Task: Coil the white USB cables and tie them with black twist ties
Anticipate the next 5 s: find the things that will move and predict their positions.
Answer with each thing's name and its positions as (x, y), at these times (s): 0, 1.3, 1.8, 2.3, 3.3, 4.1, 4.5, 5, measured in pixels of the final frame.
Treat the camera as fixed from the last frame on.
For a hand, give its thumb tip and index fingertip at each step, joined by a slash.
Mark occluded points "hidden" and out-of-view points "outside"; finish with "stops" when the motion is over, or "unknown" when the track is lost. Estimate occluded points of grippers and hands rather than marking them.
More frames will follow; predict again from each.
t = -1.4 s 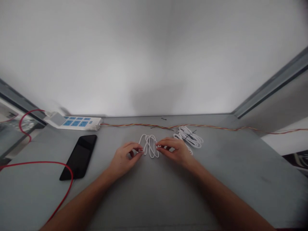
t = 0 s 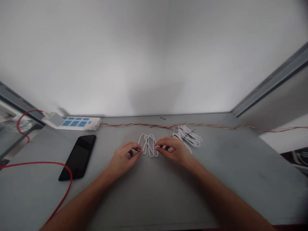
white USB cable: (149, 145) (149, 145) (150, 146) (150, 149) (147, 145) (149, 151) (146, 146) (146, 144)
left hand: (141, 151)/(142, 149) (141, 151)/(141, 149) (139, 149)/(139, 146) (135, 144)/(134, 145) (141, 150)/(128, 149) (145, 147)/(148, 151) (145, 149)/(140, 148) (144, 146)/(142, 143)
right hand: (156, 148)/(154, 147) (156, 149)/(154, 148) (157, 146)/(155, 147) (155, 147)/(159, 147) (152, 147)/(162, 145) (150, 151)/(162, 149) (150, 149)/(161, 150) (151, 149)/(162, 146)

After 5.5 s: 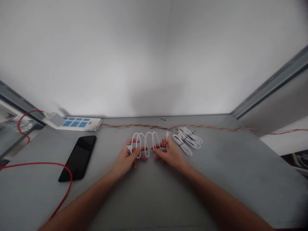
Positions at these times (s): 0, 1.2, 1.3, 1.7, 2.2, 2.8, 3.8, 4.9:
white USB cable: (147, 144) (147, 143) (147, 143) (147, 143) (147, 153) (146, 156) (154, 150) (149, 143)
black twist tie: (162, 128) (162, 128) (162, 128) (162, 128) (162, 128) (162, 128) (162, 128) (156, 133)
left hand: (143, 146)/(139, 141) (138, 143)/(138, 140) (138, 143)/(138, 142) (138, 143)/(137, 142) (144, 150)/(147, 143) (147, 166)/(152, 148) (148, 157)/(150, 151) (145, 147)/(148, 144)
right hand: (152, 148)/(163, 145) (155, 146)/(164, 144) (155, 146)/(164, 145) (154, 146)/(163, 144) (148, 154)/(145, 153) (146, 161)/(146, 160) (153, 148)/(149, 143) (166, 137)/(165, 139)

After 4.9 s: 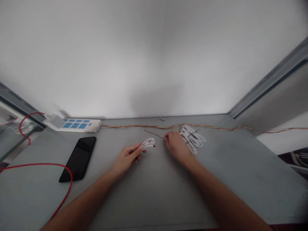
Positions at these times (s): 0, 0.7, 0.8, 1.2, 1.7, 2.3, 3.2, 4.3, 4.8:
white USB cable: (148, 144) (148, 147) (151, 148) (150, 147) (151, 147) (149, 160) (145, 154) (156, 145) (143, 151)
black twist tie: (155, 134) (137, 146) (139, 150) (139, 155) (145, 156) (149, 155) (149, 155) (158, 145) (149, 149)
left hand: (144, 147)/(147, 144) (145, 150)/(149, 146) (146, 151)/(149, 145) (144, 153)/(148, 145) (146, 158)/(148, 147) (146, 160)/(150, 152) (147, 155)/(144, 164) (147, 153)/(149, 149) (146, 151)/(147, 154)
right hand: (165, 138)/(164, 139) (150, 152)/(146, 153) (149, 154)/(145, 156) (145, 154)/(146, 160) (146, 155)/(147, 161) (151, 156)/(151, 163) (148, 156)/(151, 159) (158, 141)/(159, 145) (154, 149)/(153, 144)

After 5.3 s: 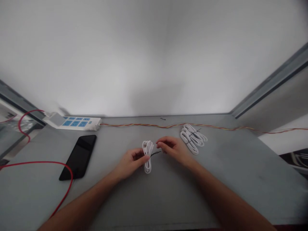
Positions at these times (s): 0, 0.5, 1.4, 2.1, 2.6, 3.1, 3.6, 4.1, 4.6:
white USB cable: (148, 156) (145, 152) (134, 148) (126, 141) (108, 152) stops
white USB cable: (189, 142) (189, 142) (189, 142) (189, 142) (189, 142) (183, 140) (179, 138) (151, 149) (147, 158)
black twist tie: (154, 153) (150, 152) (149, 152) (149, 143) (150, 141) (158, 128) stops
left hand: (150, 156)/(152, 157) (145, 151)/(148, 153) (139, 144)/(138, 140) (129, 145)/(129, 140) (137, 146)/(140, 146) (130, 146)/(133, 142) (129, 147)/(133, 143) (152, 159)/(155, 146) (153, 166)/(154, 153)
right hand: (157, 144)/(155, 145) (154, 150)/(157, 156) (154, 149)/(158, 155) (157, 142)/(160, 148) (161, 139)/(163, 144) (175, 131)/(173, 129) (182, 140)/(180, 136) (151, 156)/(148, 140) (152, 160)/(143, 147)

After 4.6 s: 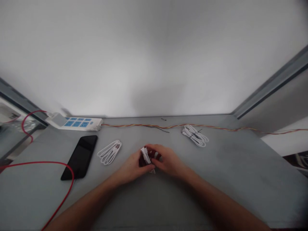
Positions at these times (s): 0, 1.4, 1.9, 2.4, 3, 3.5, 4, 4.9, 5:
white USB cable: (147, 158) (131, 156) (129, 154) (130, 156) (129, 156) (127, 151) (126, 145) (116, 148) (116, 148)
white USB cable: (194, 137) (194, 137) (194, 137) (194, 137) (194, 137) (194, 137) (188, 139) (181, 140) (181, 140)
black twist tie: (149, 157) (149, 148) (147, 151) (147, 151) (149, 145) (152, 138) (158, 130) stops
left hand: (154, 166)/(155, 153) (143, 146)/(142, 148) (138, 143)/(136, 143) (141, 144)/(139, 144) (140, 142)/(138, 145) (137, 145)/(132, 133) (126, 146)/(126, 134) (141, 153)/(144, 147) (141, 154)/(145, 148)
right hand: (152, 160)/(143, 147) (156, 147)/(155, 148) (154, 150)/(154, 152) (155, 151)/(153, 152) (158, 145)/(157, 147) (161, 138)/(161, 140) (183, 135)/(180, 130) (181, 136)/(180, 133) (180, 135)/(182, 134)

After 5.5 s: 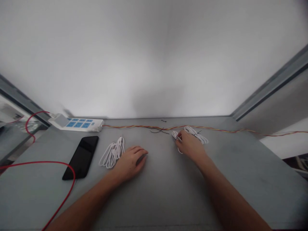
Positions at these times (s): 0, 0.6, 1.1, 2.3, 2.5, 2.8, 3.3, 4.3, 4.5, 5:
white USB cable: (178, 140) (147, 154) (147, 157) (132, 154) (131, 153) (128, 151) (129, 152) (127, 143) (126, 143) (123, 143)
white USB cable: (196, 135) (196, 135) (196, 135) (196, 135) (196, 135) (196, 135) (196, 135) (191, 131) (189, 131) (185, 132)
black twist tie: hidden (149, 153) (148, 154) (150, 147) (150, 146) (149, 147) (150, 144) (157, 137) stops
left hand: (145, 157)/(150, 154) (148, 149)/(150, 148) (147, 150)/(151, 147) (144, 148)/(143, 147) (144, 147)/(142, 147) (140, 144)/(138, 143) (140, 144)/(138, 142) (128, 150)/(136, 143) (135, 150)/(140, 145) (140, 151)/(144, 148)
right hand: (179, 139)/(179, 137) (151, 153)/(147, 150) (152, 153)/(149, 153) (156, 151)/(156, 151) (157, 151)/(157, 150) (159, 148)/(158, 146) (159, 148)/(160, 147) (195, 134)/(194, 132) (194, 133)/(193, 130) (191, 136)/(187, 133)

